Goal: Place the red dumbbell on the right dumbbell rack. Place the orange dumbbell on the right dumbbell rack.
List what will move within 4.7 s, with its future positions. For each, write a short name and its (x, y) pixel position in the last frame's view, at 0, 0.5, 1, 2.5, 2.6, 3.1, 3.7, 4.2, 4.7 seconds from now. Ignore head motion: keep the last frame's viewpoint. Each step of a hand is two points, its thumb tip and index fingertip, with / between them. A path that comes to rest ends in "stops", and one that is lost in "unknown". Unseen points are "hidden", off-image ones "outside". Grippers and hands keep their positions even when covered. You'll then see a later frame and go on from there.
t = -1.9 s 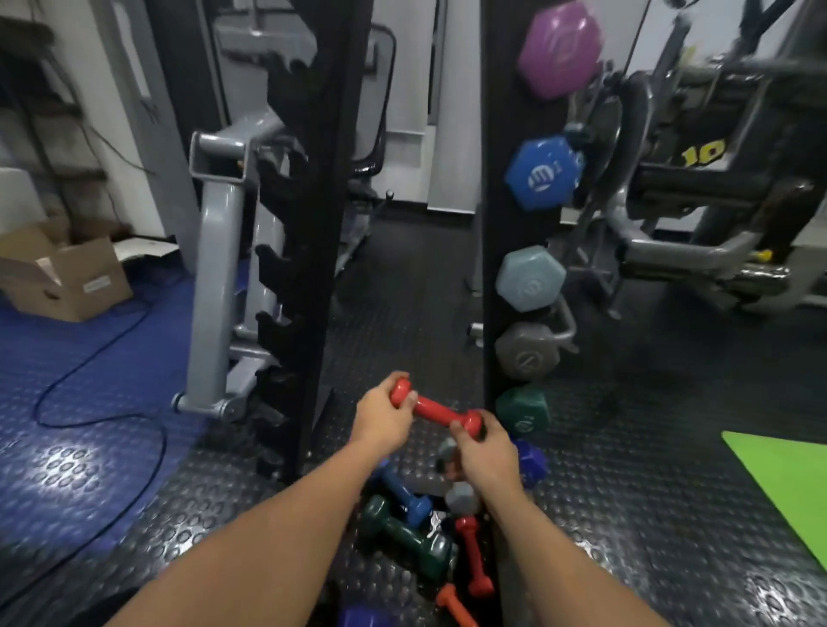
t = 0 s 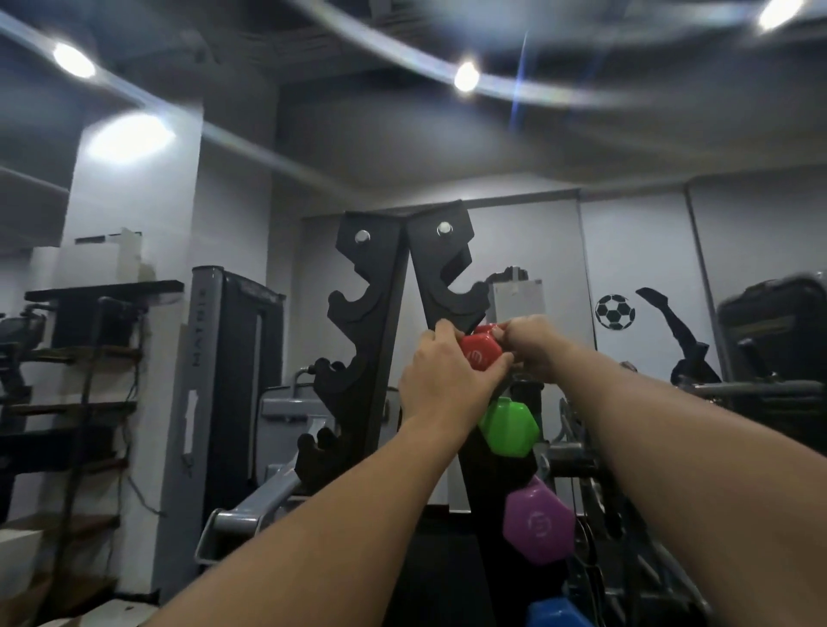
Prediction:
left hand: (513, 352)/(462, 334) (518, 357)/(465, 331) (502, 380)/(462, 336) outside outside outside outside outside outside

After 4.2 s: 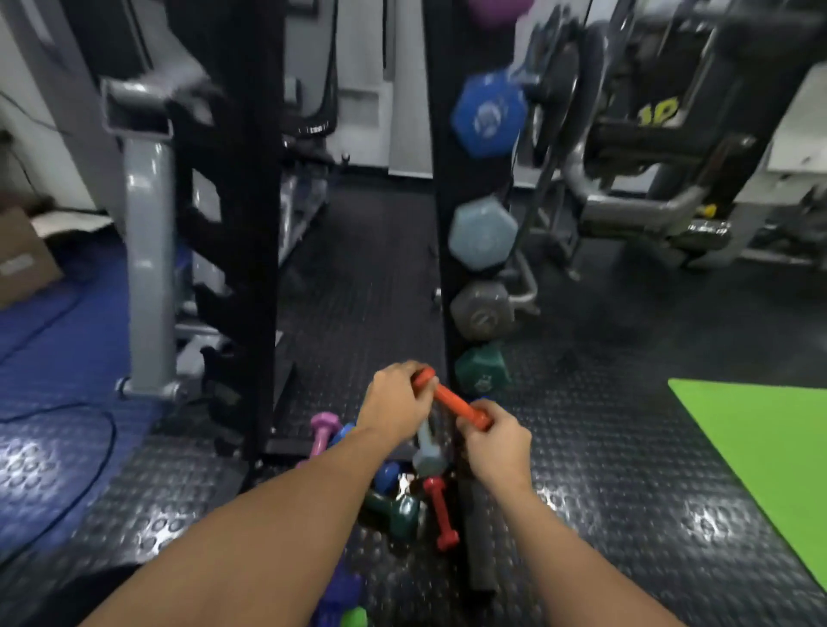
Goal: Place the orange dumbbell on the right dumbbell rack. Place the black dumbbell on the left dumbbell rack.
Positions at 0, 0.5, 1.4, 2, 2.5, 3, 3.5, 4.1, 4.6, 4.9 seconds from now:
orange dumbbell: (452, 399) (521, 101) outside outside outside outside outside hidden hidden hidden
left hand: (436, 379)/(428, 371) (494, 73)/(466, 67) outside outside outside outside outside (328, 205)/(319, 200) (303, 457)/(297, 460) (276, 488)/(270, 487)
right hand: (466, 422)/(463, 410) (553, 130)/(555, 112) outside outside outside outside outside (392, 161)/(389, 167) (343, 494)/(337, 500) (289, 542)/(285, 545)

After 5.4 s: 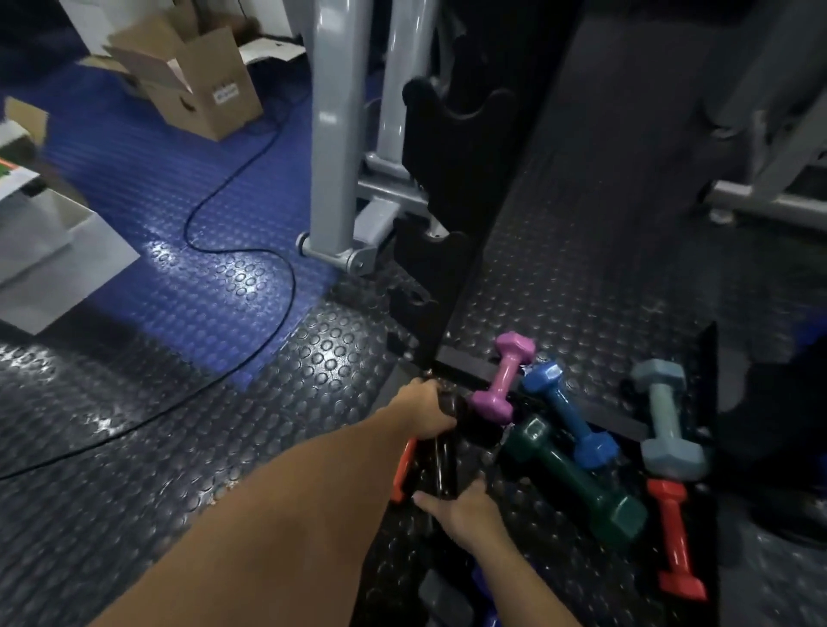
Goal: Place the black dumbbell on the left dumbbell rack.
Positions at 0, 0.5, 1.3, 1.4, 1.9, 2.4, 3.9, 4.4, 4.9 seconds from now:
black dumbbell: (443, 459) (445, 462) (439, 465) (439, 464) (435, 464) (432, 468) (342, 292) (374, 305) (385, 373)
left hand: (455, 421)/(437, 391) (455, 427)/(433, 384) (476, 494)/(423, 506) (483, 503)/(425, 502) (480, 507)/(429, 502) (472, 525)/(417, 509) (401, 314)/(397, 341) (414, 341)/(394, 349) (425, 345)/(380, 341)
right hand: (411, 491)/(471, 484) (407, 505)/(438, 496) (404, 418)/(435, 392) (402, 411)/(433, 389) (407, 411)/(435, 402) (404, 413)/(424, 404) (340, 261)/(354, 249) (382, 282)/(398, 277) (378, 276)/(396, 263)

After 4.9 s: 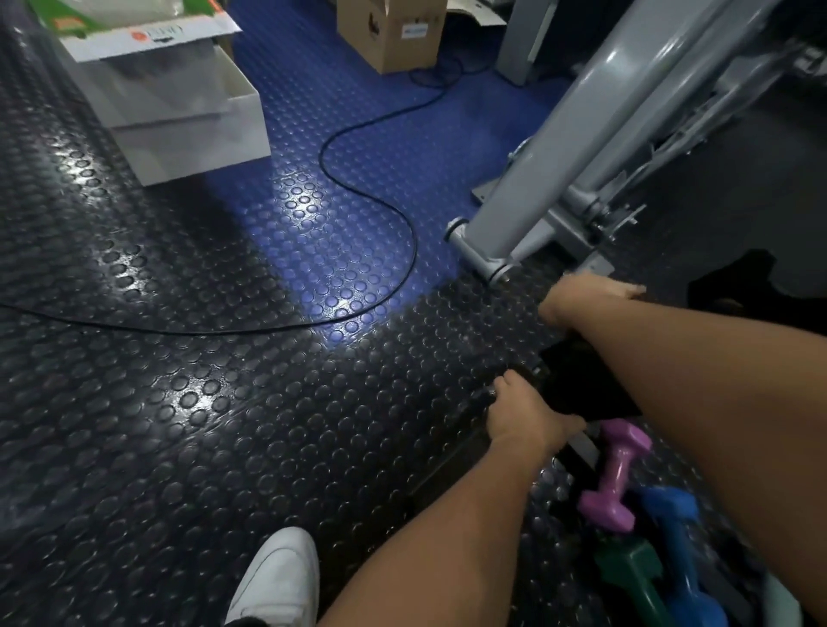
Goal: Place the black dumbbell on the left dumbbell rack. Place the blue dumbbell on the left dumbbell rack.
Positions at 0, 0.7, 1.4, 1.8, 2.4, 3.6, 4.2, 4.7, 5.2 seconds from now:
dark blue dumbbell: outside outside outside outside outside (481, 591) (482, 590) (464, 541) (498, 359)
left hand: (587, 421)/(518, 382) (567, 509)/(536, 490) outside outside outside (442, 576)/(393, 580) (462, 581)/(394, 563) (444, 509)/(403, 496) (500, 310)/(462, 288)
right hand: (555, 316)/(570, 307) (563, 434)/(558, 431) outside outside outside (522, 558)/(523, 558) (515, 569)/(528, 578) (500, 565)/(504, 556) (545, 407)/(527, 408)

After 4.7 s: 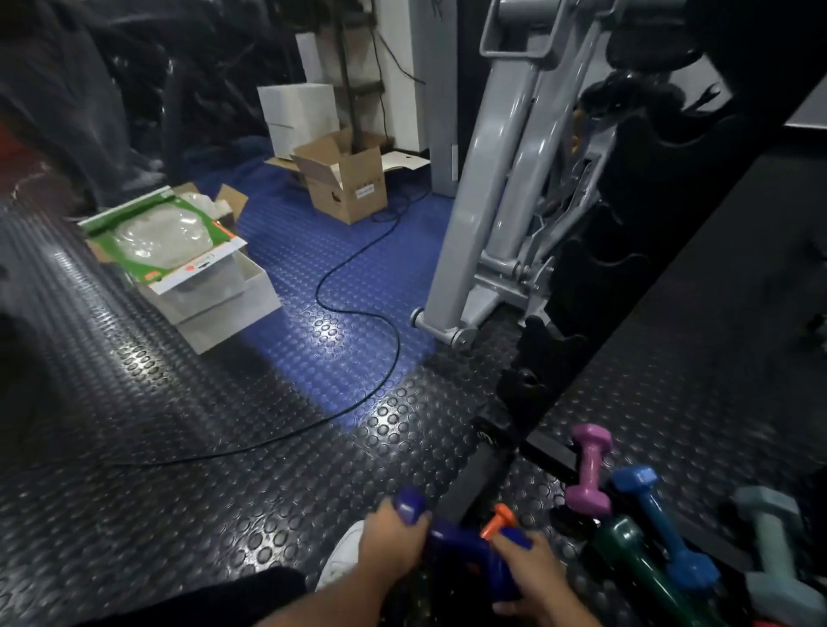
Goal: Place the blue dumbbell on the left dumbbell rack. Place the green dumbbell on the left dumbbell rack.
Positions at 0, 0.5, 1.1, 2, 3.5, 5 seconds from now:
dark blue dumbbell: (459, 540) (439, 395) (510, 334) (517, 386) stops
dark green dumbbell: (646, 577) (646, 577) (646, 577) (646, 577) (646, 577) (667, 593)
left hand: (433, 514)/(407, 518) (425, 362)/(401, 356) (525, 306)/(526, 298) (534, 283)/(539, 315) (561, 484)/(553, 472) (650, 552)/(618, 509)
right hand: (481, 545)/(497, 548) (459, 412)/(465, 421) (496, 348)/(495, 366) (532, 389)/(510, 404) (630, 545)/(646, 558) (694, 624)/(721, 624)

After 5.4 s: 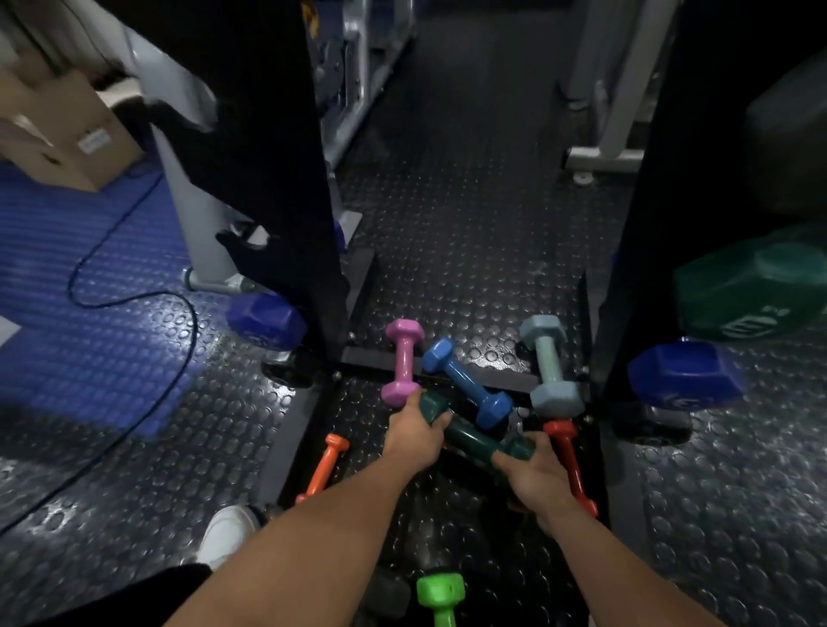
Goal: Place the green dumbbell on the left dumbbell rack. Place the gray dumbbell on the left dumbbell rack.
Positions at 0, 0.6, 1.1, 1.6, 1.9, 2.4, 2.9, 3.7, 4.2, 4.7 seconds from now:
dark green dumbbell: (472, 440) (365, 412) (166, 304) (186, 195) (209, 178) (231, 236) (237, 246) stops
left hand: (446, 412)/(422, 385) (331, 377)/(304, 341) (131, 252)/(105, 223) (197, 149)/(196, 135) (198, 104)/(209, 120) (255, 120)/(262, 138) (207, 138)/(248, 163) (281, 335)/(268, 352) (383, 346)/(374, 330) (405, 480)/(400, 476)
right hand: (494, 456)/(516, 440) (394, 429)/(427, 400) (163, 343)/(221, 313) (144, 239)/(214, 244) (159, 198)/(239, 221) (183, 208)/(210, 230) (230, 234)/(283, 273) (384, 320)/(427, 313) (472, 351)/(489, 345) (398, 520)/(414, 524)

